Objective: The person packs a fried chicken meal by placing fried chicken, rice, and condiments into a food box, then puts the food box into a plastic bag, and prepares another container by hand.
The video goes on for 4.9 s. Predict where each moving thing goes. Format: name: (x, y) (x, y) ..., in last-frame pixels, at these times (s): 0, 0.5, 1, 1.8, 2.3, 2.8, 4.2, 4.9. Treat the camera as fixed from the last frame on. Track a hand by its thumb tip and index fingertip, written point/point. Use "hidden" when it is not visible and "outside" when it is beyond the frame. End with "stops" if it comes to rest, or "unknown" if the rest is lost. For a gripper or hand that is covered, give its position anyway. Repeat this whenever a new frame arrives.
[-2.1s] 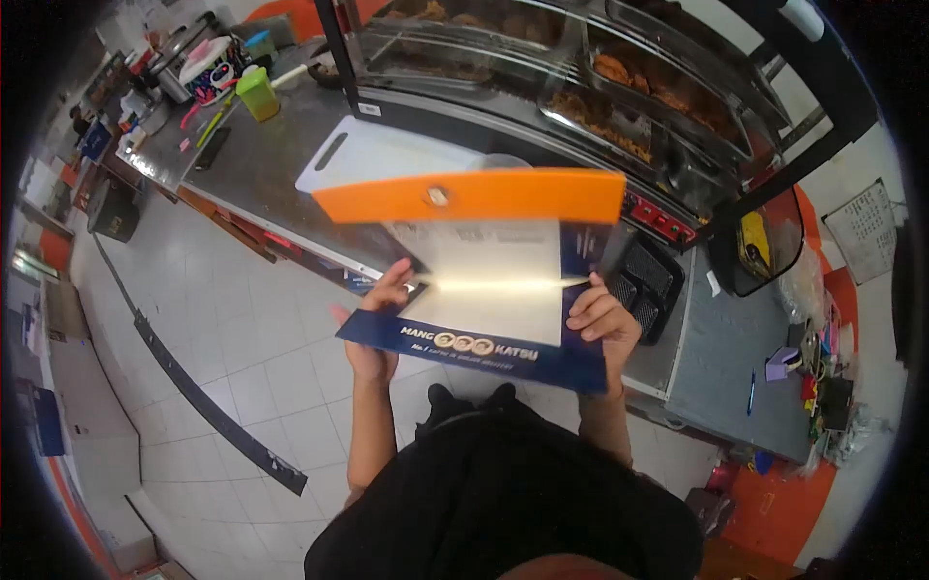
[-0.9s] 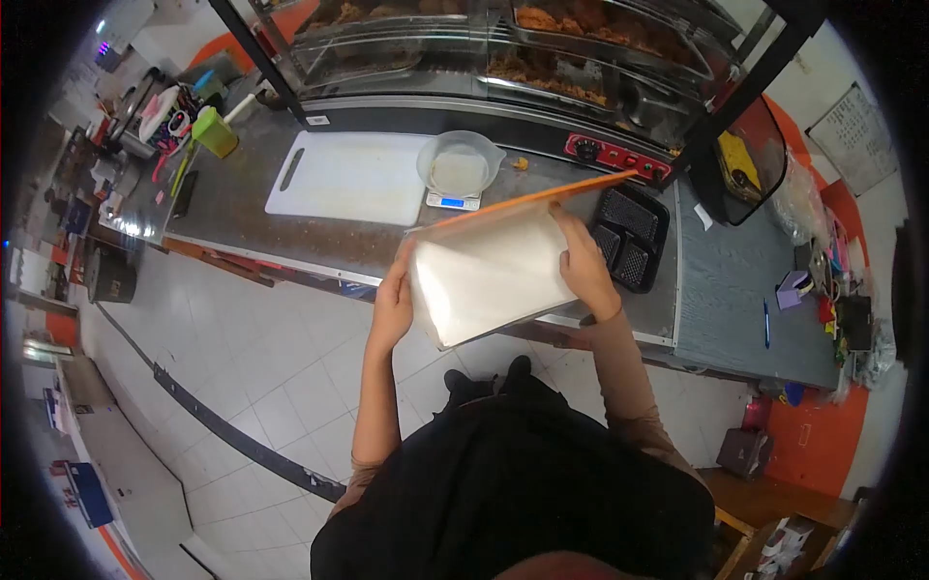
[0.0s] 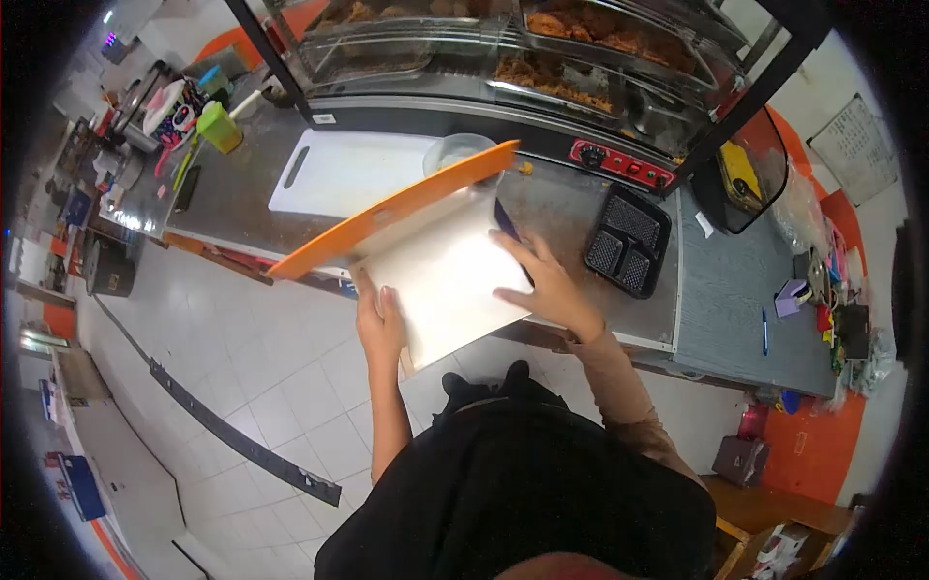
orange and navy cardboard food box: (438, 264) (447, 268) (434, 260) (407, 263) (377, 304) (380, 293) (377, 224) (320, 203)
black plastic compartment tray: (627, 241) (627, 241) (635, 232) (432, 307) (398, 336) (396, 326) (389, 262) (315, 238)
left hand: (385, 292)/(365, 271) (390, 299)/(370, 275) (383, 295)/(356, 278) (370, 313)/(357, 284) (336, 357)/(325, 332) (334, 336)/(316, 310) (322, 263)/(316, 250) (267, 228)/(275, 223)
right hand: (508, 287)/(499, 237) (538, 260)/(536, 236) (639, 281)/(638, 266) (515, 287)/(503, 270) (453, 306)/(445, 258) (455, 292)/(449, 278) (443, 235)/(449, 218) (363, 195)/(371, 167)

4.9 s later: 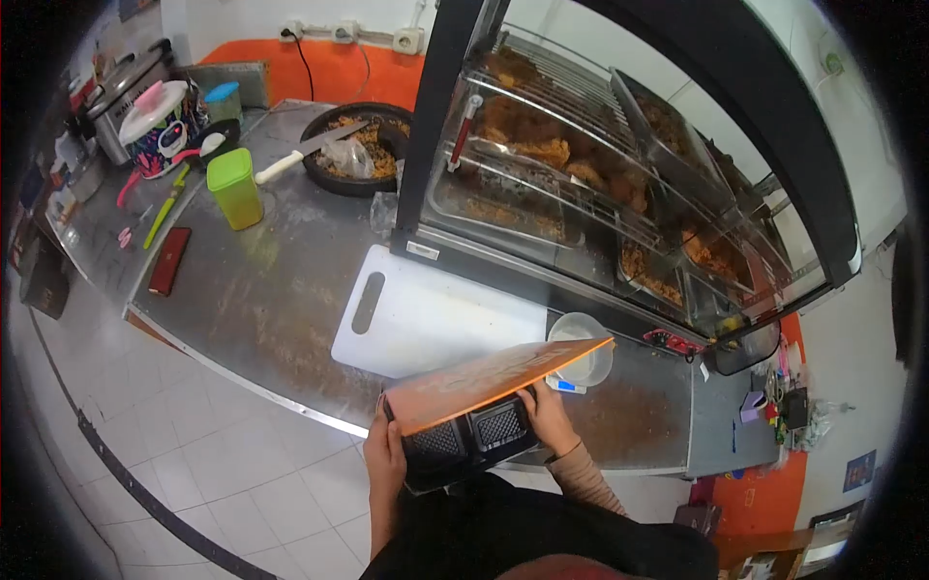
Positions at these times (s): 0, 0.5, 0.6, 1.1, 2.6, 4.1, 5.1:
orange and navy cardboard food box: (472, 399) (483, 384) (492, 372) (511, 351) (463, 337) (438, 307) (477, 304)
black plastic compartment tray: (464, 439) (476, 415) (482, 409) (503, 385) (463, 382) (426, 350) (464, 341)
left hand: (392, 423)/(391, 409) (406, 404)/(402, 421) (415, 403)/(408, 421) (442, 378)/(438, 379) (291, 357)/(283, 351) (357, 354)/(355, 322) (413, 336)/(404, 324)
right hand: (520, 392)/(531, 361) (538, 397)/(538, 372) (547, 392)/(548, 369) (566, 388)/(577, 355) (517, 389)/(526, 346) (476, 368)/(504, 328) (495, 394)/(522, 359)

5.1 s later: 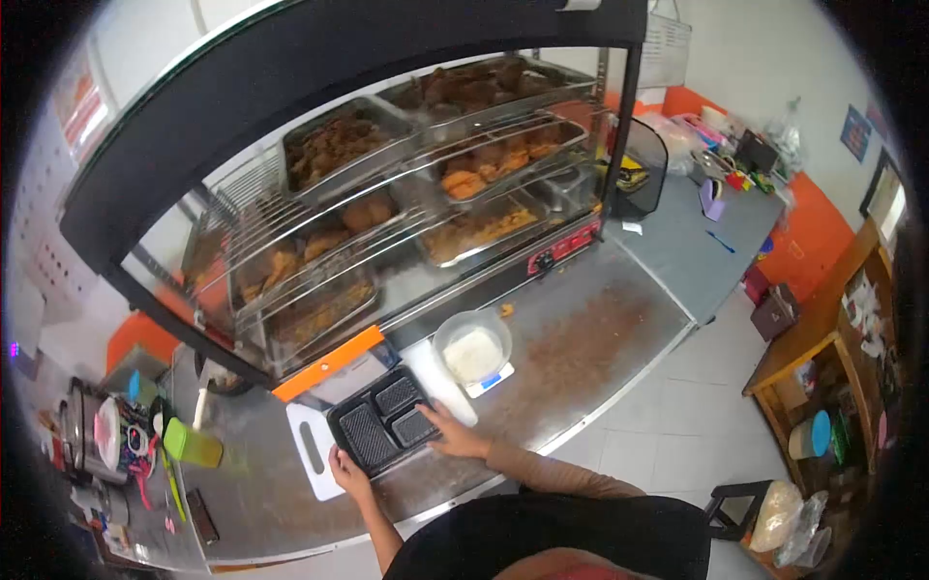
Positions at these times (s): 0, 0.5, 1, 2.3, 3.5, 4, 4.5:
white paper-wrapped rice ball: hidden hidden hidden hidden (120, 414) (107, 451) (97, 496)
left hand: (341, 451)/(334, 446) (346, 504)/(337, 502) outside unknown
right hand: (428, 442)/(420, 404) (406, 466)/(392, 431) outside (125, 522)/(125, 518) unknown

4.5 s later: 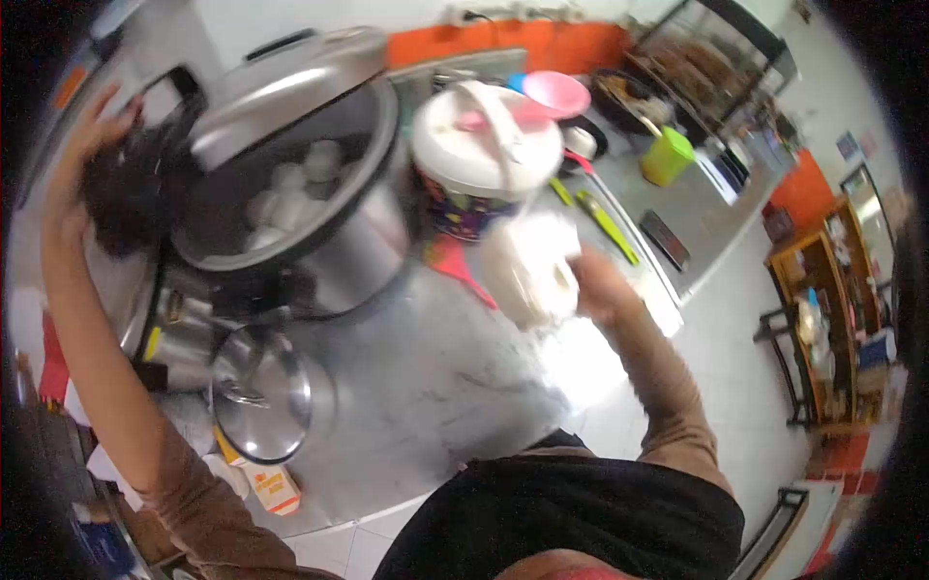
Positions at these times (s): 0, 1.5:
large steel rice cooker lid: (283, 94) (659, 79)
white paper-wrapped rice ball: (530, 270) (764, 222)
left hand: (120, 121)/(124, 88) (668, 221)/(648, 209)
right hand: (552, 240)/(512, 241) (764, 225)/(767, 219)

